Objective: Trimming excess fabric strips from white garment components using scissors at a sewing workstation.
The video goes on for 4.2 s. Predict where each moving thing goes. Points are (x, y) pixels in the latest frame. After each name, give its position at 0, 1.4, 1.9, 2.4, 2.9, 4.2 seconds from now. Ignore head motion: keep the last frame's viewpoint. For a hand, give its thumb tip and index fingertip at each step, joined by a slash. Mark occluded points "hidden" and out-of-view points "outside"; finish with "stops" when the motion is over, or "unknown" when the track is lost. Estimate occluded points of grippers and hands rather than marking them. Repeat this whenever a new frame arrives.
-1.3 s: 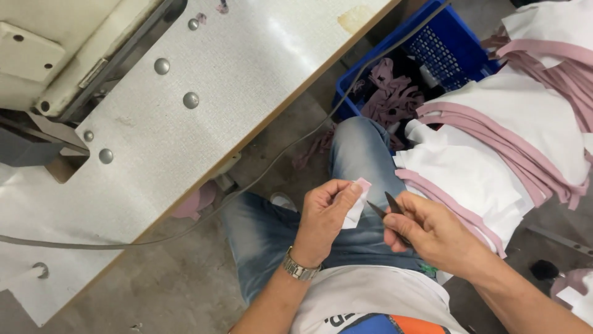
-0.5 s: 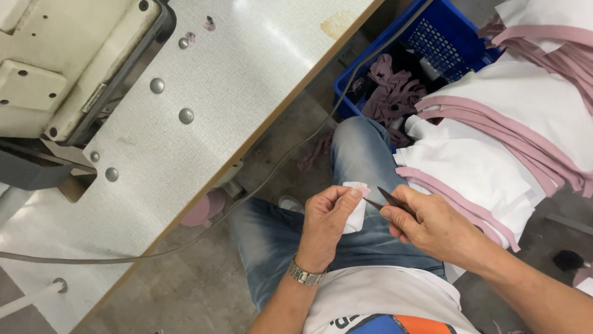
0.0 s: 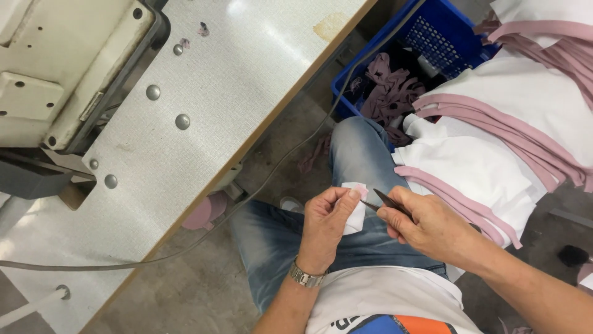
black scissors: (400, 211) (382, 250) (467, 187) (375, 222) (392, 209) (418, 197)
white fabric piece with pink trim: (354, 207) (341, 241) (341, 243) (327, 229) (355, 212) (383, 200)
left hand: (358, 190)/(362, 197) (346, 262)/(333, 291) (326, 228)/(329, 233) (321, 213)/(330, 214) (353, 198)/(358, 203) (379, 187)/(379, 191)
right hand: (382, 211)/(389, 224) (361, 258)/(376, 260) (467, 168)/(451, 181) (363, 227)/(371, 235) (378, 216)/(395, 221) (411, 198)/(417, 207)

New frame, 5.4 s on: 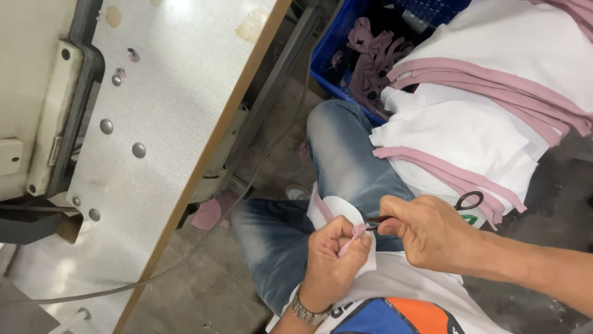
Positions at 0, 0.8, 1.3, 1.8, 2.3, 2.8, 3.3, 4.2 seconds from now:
black scissors: (398, 218) (425, 191) (389, 211) (381, 204) (372, 200) stops
white fabric piece with pink trim: (347, 227) (331, 223) (326, 213) (326, 216) (318, 218) (317, 221) (321, 221) (327, 219)
left hand: (368, 234)/(351, 250) (322, 215)/(326, 213) (322, 185)/(328, 192) (325, 186)/(334, 195) (315, 192)/(322, 188) (311, 197)/(321, 193) (315, 197)/(324, 194) (324, 197)/(330, 196)
right hand: (388, 219)/(401, 225) (401, 168)/(385, 160) (380, 201)/(381, 212) (365, 203)/(370, 218) (361, 202)/(372, 217) (357, 204)/(370, 219) (356, 205)/(367, 220) (356, 207)/(365, 219)

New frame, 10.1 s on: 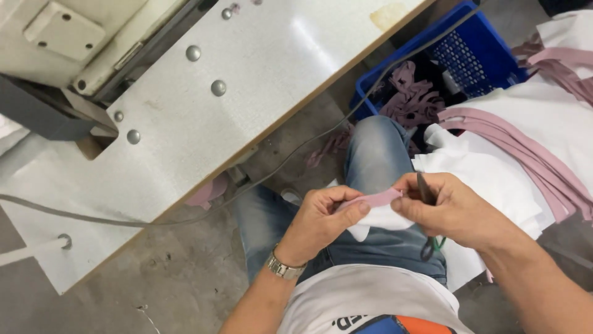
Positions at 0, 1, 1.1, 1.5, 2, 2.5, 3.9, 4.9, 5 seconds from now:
black scissors: (427, 202) (452, 210) (451, 210) (448, 207) (422, 237) (418, 245) (426, 241) (436, 236) (435, 234)
white fabric piece with pink trim: (378, 212) (413, 191) (411, 191) (416, 191) (393, 232) (388, 231) (392, 224) (401, 220) (401, 221)
left hand: (367, 205)/(371, 209) (414, 173)/(415, 184) (411, 175)/(411, 186) (418, 181)/(416, 193) (402, 238)/(381, 253) (397, 236)/(386, 249) (386, 208)/(380, 231) (399, 205)/(392, 224) (399, 205)/(393, 224)
right hand: (393, 201)/(390, 207) (439, 201)/(437, 209) (438, 202)/(435, 211) (435, 203)/(433, 212) (421, 232)/(431, 243) (413, 237)/(425, 251) (413, 236)/(413, 245) (418, 230)/(421, 240) (417, 230)/(420, 240)

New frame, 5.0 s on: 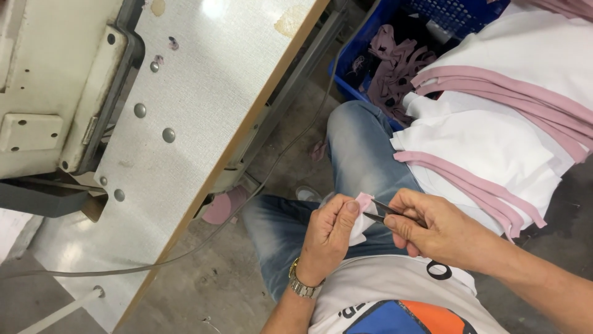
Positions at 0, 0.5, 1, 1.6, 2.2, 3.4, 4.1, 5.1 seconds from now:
black scissors: (406, 221) (400, 221) (399, 219) (396, 215) (391, 226) (453, 236) (381, 206) (409, 171)
white fabric piece with pink trim: (361, 218) (358, 216) (358, 216) (356, 214) (356, 230) (358, 229) (333, 193) (346, 195)
left hand: (353, 203)/(356, 221) (349, 200)/(354, 217) (349, 201)/(353, 218) (357, 213)/(354, 223) (363, 243)/(367, 242) (349, 196)/(355, 203) (309, 184)/(311, 210) (311, 194)/(319, 206)
right hand: (387, 221)/(392, 230) (382, 222)/(388, 230) (382, 218)/(387, 226) (382, 217)/(387, 224) (399, 209)/(399, 208) (400, 258)/(380, 218) (351, 194)/(342, 187) (369, 160)/(370, 165)

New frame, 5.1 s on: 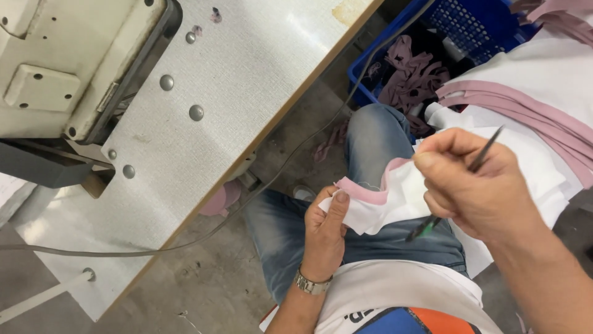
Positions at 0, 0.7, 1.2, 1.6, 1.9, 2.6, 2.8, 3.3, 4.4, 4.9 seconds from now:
black scissors: (459, 181) (406, 222) (412, 206) (404, 205) (416, 202) (457, 177) (426, 217) (416, 217) (448, 195) (451, 210)
white fabric piece with pink trim: (378, 199) (373, 201) (373, 204) (369, 204) (372, 200) (399, 182) (395, 177) (396, 171) (401, 188) (407, 209)
left hand: (342, 194)/(347, 207) (340, 190)/(351, 205) (348, 194)/(352, 193) (340, 191)/(346, 191) (341, 191)/(342, 188) (371, 167)/(363, 152) (373, 166)/(364, 153) (382, 173)/(370, 160) (389, 194)/(372, 171) (386, 199)/(389, 172)
right hand: (416, 165)/(414, 171) (375, 205)/(375, 207) (379, 192)/(379, 196) (377, 188)/(374, 191) (390, 180)/(388, 187) (460, 138)/(450, 149) (409, 190)/(404, 191) (399, 184)/(389, 177) (420, 179)/(422, 191) (407, 207)/(403, 205)

